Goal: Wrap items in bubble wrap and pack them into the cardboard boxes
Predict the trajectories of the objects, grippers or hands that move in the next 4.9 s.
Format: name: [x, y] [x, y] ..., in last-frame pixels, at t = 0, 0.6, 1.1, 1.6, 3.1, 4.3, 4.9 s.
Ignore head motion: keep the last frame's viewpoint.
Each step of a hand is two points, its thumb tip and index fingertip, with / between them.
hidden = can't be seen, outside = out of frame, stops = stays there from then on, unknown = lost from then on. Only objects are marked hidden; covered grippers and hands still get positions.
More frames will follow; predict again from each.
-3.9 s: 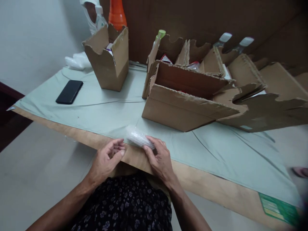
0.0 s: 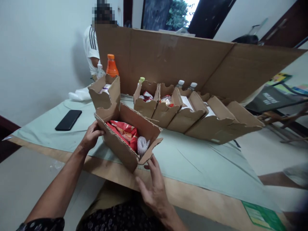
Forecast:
cardboard box with red snack bags: [128, 138] [128, 133] [128, 121] [122, 116] [127, 95] stops
cardboard box with white and purple packs: [106, 92] [106, 92] [106, 92] [106, 92] [106, 92] [106, 92] [105, 110]
left hand: [104, 133]/[108, 122] [109, 127]/[106, 116] unknown
right hand: [142, 175]/[148, 156] [138, 151]/[140, 148] [135, 144]/[136, 135] [128, 139]/[131, 127] [128, 131]/[128, 122] [131, 129]/[128, 125] [132, 126]/[130, 123]

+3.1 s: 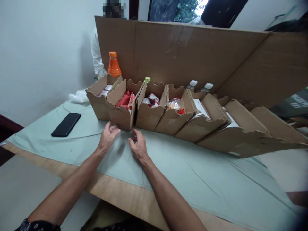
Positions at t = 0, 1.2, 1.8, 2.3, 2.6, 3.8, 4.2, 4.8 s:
cardboard box with white and purple packs: [103, 96] [103, 96] [101, 120] [118, 146] [117, 137] [178, 138] [175, 137] [178, 136]
left hand: [120, 129]/[115, 120] [103, 109]/[100, 93] [99, 127]/[100, 130] [80, 116]/[72, 99] [79, 122]/[90, 122] [147, 143]/[147, 133] [145, 141]/[145, 131] [143, 139]/[144, 128]
right hand: [130, 139]/[130, 129] [133, 138]/[130, 133] [134, 134]/[133, 130] [154, 143]/[152, 138] [149, 157]/[148, 146] [204, 156]/[192, 148] unknown

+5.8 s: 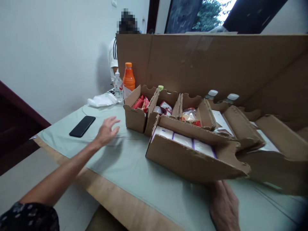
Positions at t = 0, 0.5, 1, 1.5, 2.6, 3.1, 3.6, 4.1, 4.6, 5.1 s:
bubble wrap sheet: hidden [109, 101] [112, 133] [121, 172] [166, 198] [166, 198] [163, 194] [164, 192] [162, 200] [158, 196]
left hand: [118, 128]/[121, 122] [112, 105]/[113, 103] [103, 139]/[104, 140] [103, 196]/[110, 196] [132, 171]/[137, 161] [150, 168]/[150, 147] [147, 188]/[155, 184] [144, 172]/[147, 167] [137, 181]/[140, 164] [145, 184]/[148, 180]

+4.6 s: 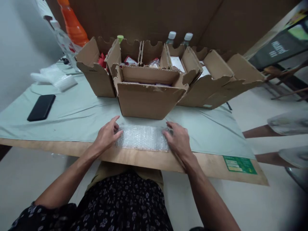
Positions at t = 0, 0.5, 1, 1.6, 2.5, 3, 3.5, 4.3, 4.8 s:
bubble wrap sheet: [142, 138] [140, 138] [143, 136] [144, 141] [146, 142] [148, 141] [154, 137] [152, 84] [153, 82]
left hand: [119, 132]/[119, 120] [128, 133]/[130, 130] [124, 130]/[125, 126] [124, 129]/[123, 122] [120, 134]/[122, 123] [124, 139]/[131, 132] [125, 131]/[132, 131] [128, 77]/[125, 79] [130, 71]/[129, 79]
right hand: [169, 131]/[169, 126] [143, 140]/[140, 133] [163, 131]/[162, 130] [166, 132]/[165, 133] [183, 137]/[182, 133] [170, 136]/[170, 132] [182, 140]/[173, 135] [174, 83]/[170, 86] [178, 75]/[176, 79]

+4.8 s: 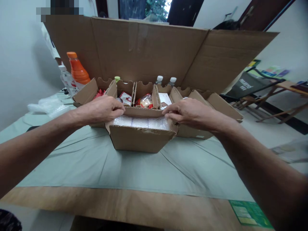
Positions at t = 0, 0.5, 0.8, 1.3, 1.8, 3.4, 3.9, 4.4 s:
cardboard box with white and purple packs: [141, 132] [141, 132] [139, 131] [145, 150] [160, 168] [37, 117] [69, 102] [67, 103]
left hand: [121, 113]/[120, 117] [107, 114]/[110, 111] [116, 141]/[111, 130] [113, 167]/[108, 150] [116, 175]/[106, 147] [56, 132]/[8, 125] [79, 121]/[57, 111] [85, 140]/[73, 128]
right hand: [164, 117]/[163, 119] [183, 121]/[177, 123] [164, 149]/[164, 137] [163, 169]/[164, 158] [171, 181]/[175, 164] [106, 158]/[102, 146] [107, 157]/[102, 150] [107, 156]/[102, 151]

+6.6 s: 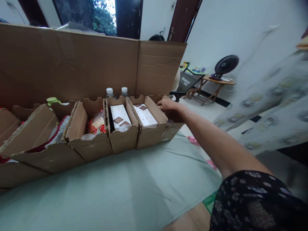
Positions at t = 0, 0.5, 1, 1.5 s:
small bubble wrap piece: hidden hidden [154, 169] outside
right hand: [157, 112]/[157, 112] [163, 123]/[162, 121] [172, 167]/[170, 167] [141, 229]/[139, 219]

